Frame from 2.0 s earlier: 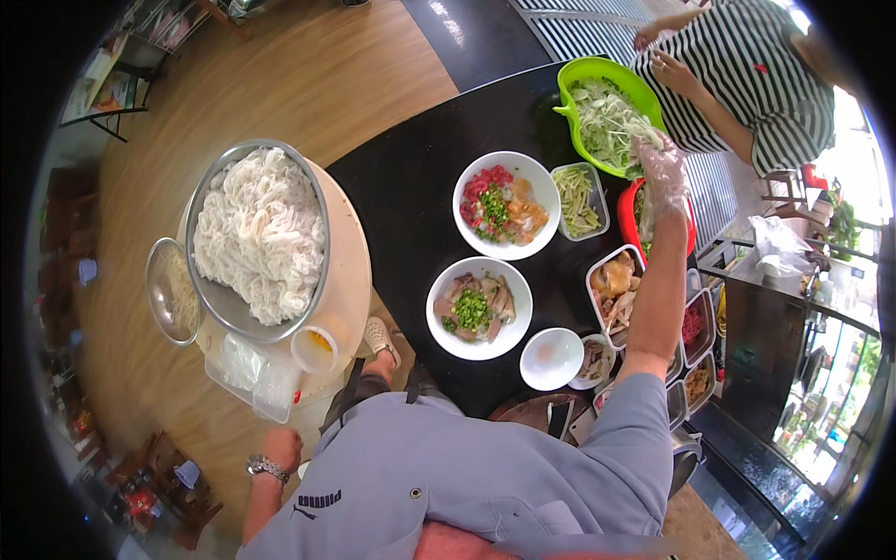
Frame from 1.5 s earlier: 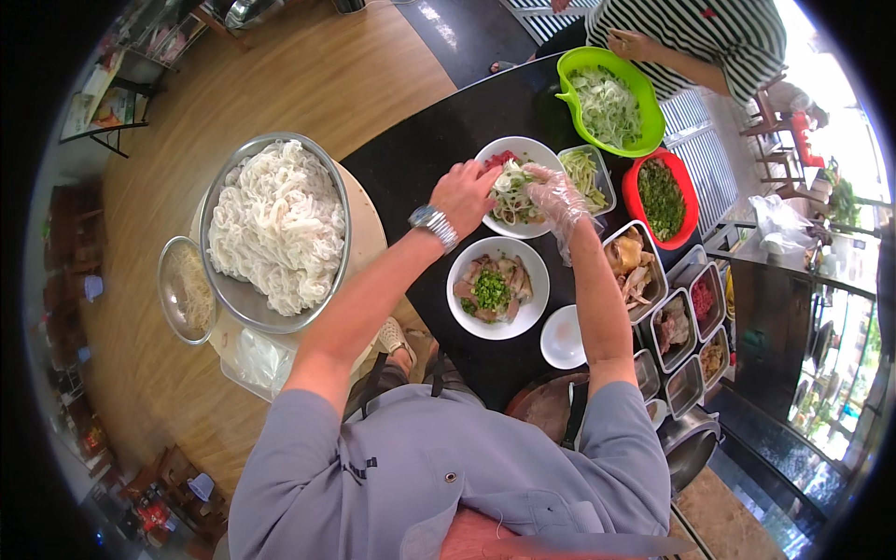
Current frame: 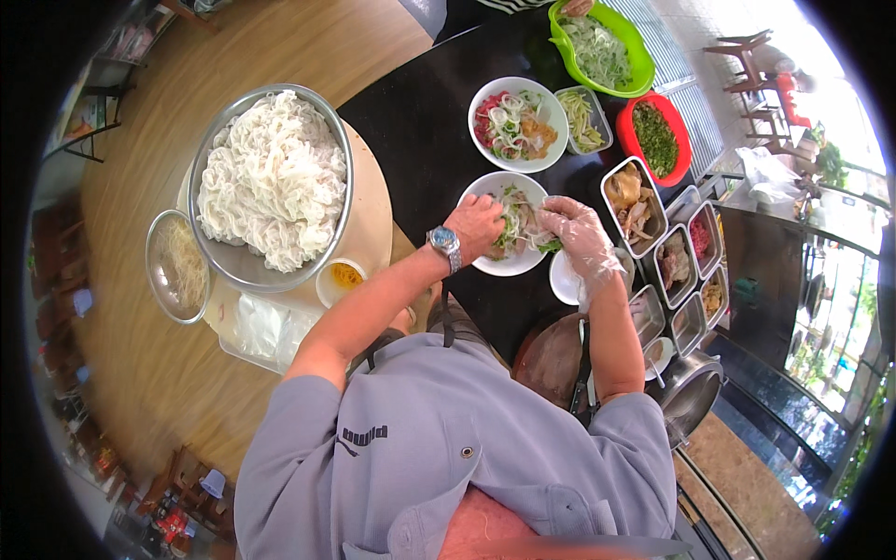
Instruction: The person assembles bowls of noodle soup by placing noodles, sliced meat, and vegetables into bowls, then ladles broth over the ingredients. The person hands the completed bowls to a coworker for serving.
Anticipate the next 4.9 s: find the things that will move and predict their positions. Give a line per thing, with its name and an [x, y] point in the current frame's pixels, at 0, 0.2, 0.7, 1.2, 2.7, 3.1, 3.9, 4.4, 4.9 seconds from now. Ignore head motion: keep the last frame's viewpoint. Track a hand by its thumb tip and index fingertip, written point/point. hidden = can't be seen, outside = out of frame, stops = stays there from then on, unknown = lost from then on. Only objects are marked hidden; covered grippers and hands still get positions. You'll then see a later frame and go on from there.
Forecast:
handful of sliced onions and greens: [521, 221] [575, 215] [506, 212] [516, 214] [500, 210] [500, 210] [500, 210] [500, 210] hidden
bunch of pale green scallion stalks: hidden hidden hidden hidden hidden [575, 106] [562, 171] [504, 217] [503, 222]
left hand: [492, 236]/[492, 230] [487, 247]/[481, 245] [464, 248]/[460, 237] [487, 233]/[487, 223] [451, 248]/[452, 224] [448, 251]/[446, 228] [447, 274]/[442, 252] [440, 301]/[439, 273] [464, 134]/[462, 123]
right hand: [541, 218]/[538, 209] [576, 188]/[572, 176] [524, 215]/[525, 210] [551, 199]/[546, 191] [539, 123]/[537, 110] [567, 113]/[577, 114] [562, 176]/[561, 167] [515, 213]/[517, 210] [532, 265]/[526, 258]

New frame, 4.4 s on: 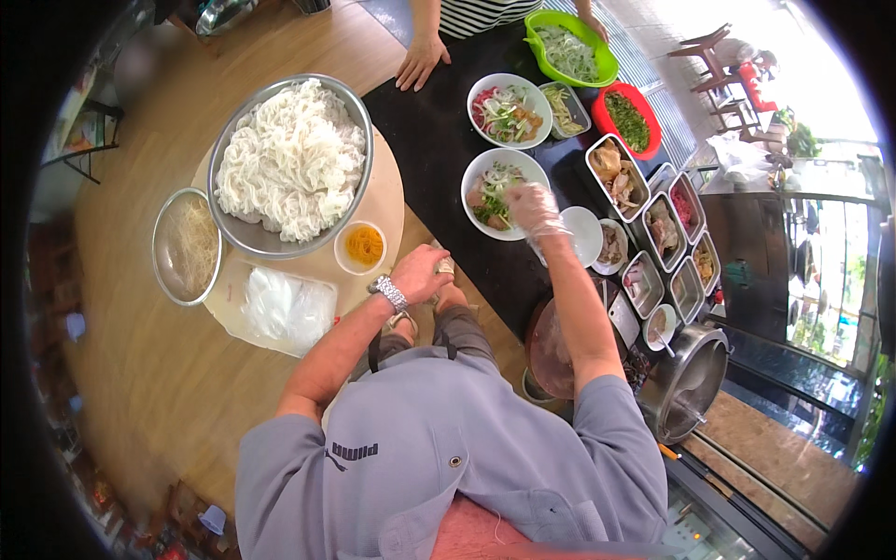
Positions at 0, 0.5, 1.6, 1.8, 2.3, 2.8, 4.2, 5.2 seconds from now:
white bowl of noodles with red beef and orange topping: [510, 111] [510, 111] [580, 313] [632, 384] [685, 412] [684, 396] [697, 392] [695, 413]
long metal ladle: hidden hidden hidden hidden [583, 393] [630, 500] [696, 425] [712, 461]
left hand: [449, 277]/[446, 252] [460, 129]/[457, 123] [481, 288]/[508, 259] [559, 353]/[574, 326] [643, 391]/[645, 370] [646, 373]/[652, 357] [670, 373]/[676, 360] [679, 393]/[679, 387]
right hand: [510, 196]/[512, 195] [533, 231]/[526, 227] [607, 450]/[601, 446] [596, 432]/[592, 431] [602, 389]/[593, 391] [650, 544]/[641, 543] [713, 443]/[704, 441] [732, 516]/[726, 513]

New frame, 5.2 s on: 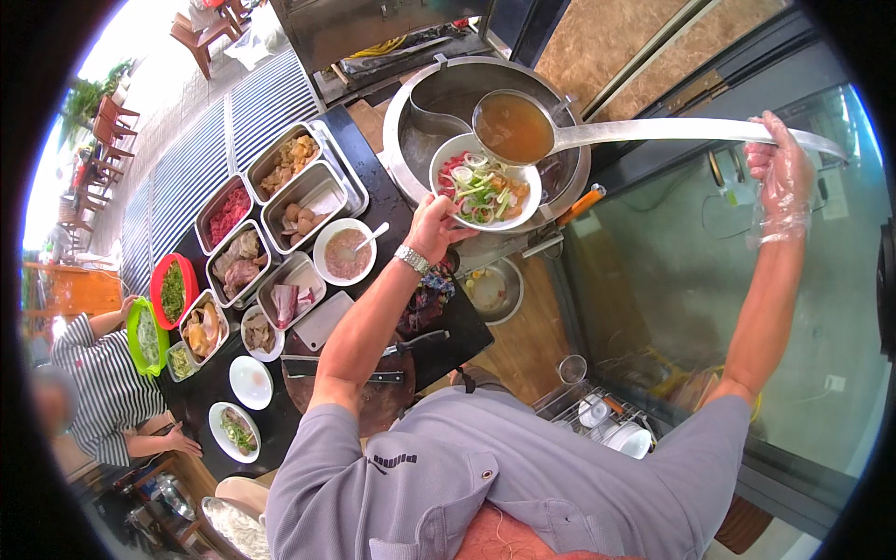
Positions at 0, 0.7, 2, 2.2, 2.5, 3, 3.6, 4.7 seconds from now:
white bowl of noodles with red beef and orange topping: [486, 183] [496, 178] [446, 190] [408, 207] [296, 288] [159, 415] [139, 419] [105, 373]
long metal ladle: [616, 132] [638, 127] [589, 141] [594, 99] [624, 120] [613, 135] [639, 128] [540, 135]
left hand: [453, 205]/[452, 194] [458, 199]/[464, 183] [410, 223]/[413, 193] [381, 250]/[381, 219] [305, 319]/[300, 297] [194, 403]/[189, 377] [167, 404]/[164, 381] [265, 439]/[263, 428]
right hand: [766, 110]/[753, 119] [797, 165]/[776, 162] [818, 309]/[789, 275] [803, 214]/[782, 199] [736, 172]/[724, 177] [700, 151]/[693, 170] [699, 151]/[708, 169] [555, 132]/[560, 125]

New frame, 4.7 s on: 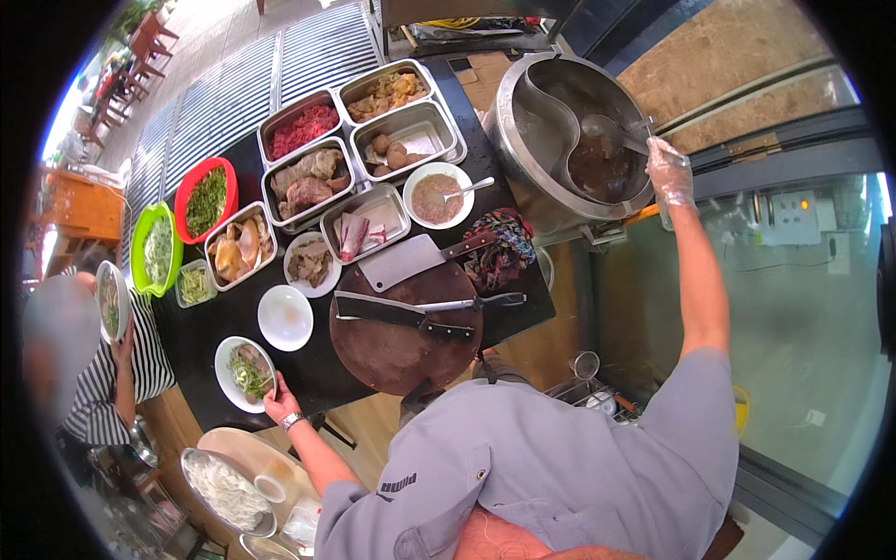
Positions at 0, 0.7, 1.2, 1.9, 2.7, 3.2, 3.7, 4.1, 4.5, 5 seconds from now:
white bowl of noodles with pale sliced meat: [246, 374] [277, 321] [513, 157] [590, 160] [590, 147] [560, 142] [501, 144] [330, 223] [212, 321] [167, 358]
long metal ladle: [627, 140] [646, 151] [683, 154] [713, 160] [733, 143] [713, 156] [683, 114] [673, 135] [668, 137] [643, 133]
left hand: [269, 392]/[268, 380] [289, 379]/[275, 348] [491, 190]/[489, 167] [570, 168]/[571, 162] [564, 160]/[571, 149] [529, 158]/[539, 145] [468, 193]/[468, 167] [323, 284]/[315, 255] [228, 365]/[223, 338] [187, 400]/[178, 373]
right hand: [642, 142]/[644, 137] [714, 142]/[706, 149] [763, 149]/[755, 154] [813, 179]/[804, 180] [839, 227]/[820, 212] [826, 305]/[803, 291] [823, 227]/[806, 217] [751, 164]/[739, 170] [732, 146]/[723, 160] [668, 142]/[677, 129]

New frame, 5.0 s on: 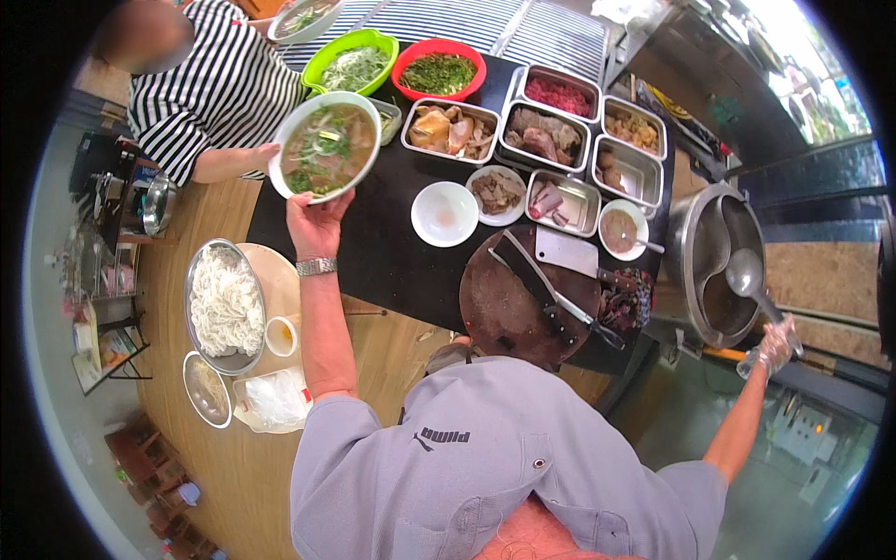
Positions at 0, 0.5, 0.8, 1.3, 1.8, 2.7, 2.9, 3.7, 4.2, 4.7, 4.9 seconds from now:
white bowl of noodles with pale sliced meat: [325, 147] [292, 106] [292, 74] [292, 74] hidden hidden hidden hidden hidden hidden hidden
long metal ladle: [764, 301] [785, 329] [776, 419] [661, 387] [629, 334] hidden hidden hidden hidden hidden hidden
metal spoon: [643, 242] [643, 242] [643, 242] [643, 242] [643, 242] [635, 238] [638, 236] [651, 230] [627, 230] [621, 241] [623, 242]
left hand: [305, 195]/[311, 169] [274, 141]/[286, 126] [282, 111]/[285, 127] [388, 226]/[350, 215] [407, 329]/[366, 312] [407, 373]/[390, 361] [407, 384]/[391, 372] [412, 380]/[396, 366] [392, 407]/[377, 396] [399, 413]/[385, 403] [401, 408]/[387, 396]
right hand: [775, 320]/[786, 316] [804, 369]/[795, 370] [797, 488]/[788, 485] [690, 381]/[681, 389] [646, 322]/[643, 331] [649, 234]/[643, 234] [643, 230]/[637, 230] [667, 235]/[661, 231] [654, 238]/[647, 238] [647, 243]/[641, 245] [646, 244]/[641, 246]

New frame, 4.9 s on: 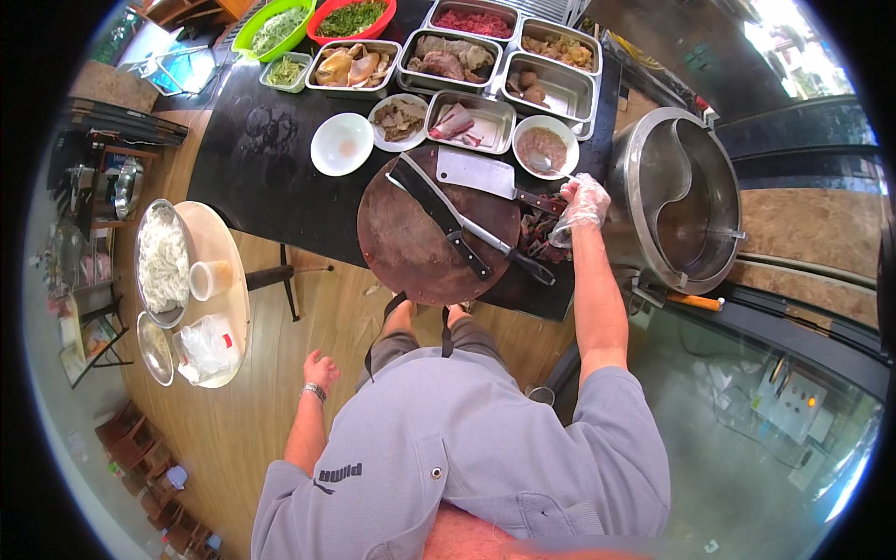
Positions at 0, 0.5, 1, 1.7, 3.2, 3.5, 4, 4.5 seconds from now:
metal spoon: [553, 168] [551, 166] [653, 186] [787, 225] [575, 160] stops
black-handled knife: [438, 213] [438, 213] [438, 213] [438, 213] [438, 213] [438, 213] [446, 202] [454, 198]
left hand: [329, 360]/[318, 349] [332, 362]/[320, 351] [331, 341]/[321, 328] [333, 325]/[323, 312] [316, 256]/[290, 233] [321, 250]/[303, 233] stops
right hand: [583, 172]/[578, 175] [586, 176]/[579, 177] [672, 212]/[667, 211] [782, 238]/[783, 230] [516, 246]/[519, 257] [457, 264]/[463, 269] [471, 246]/[481, 239] [478, 232]/[490, 228]

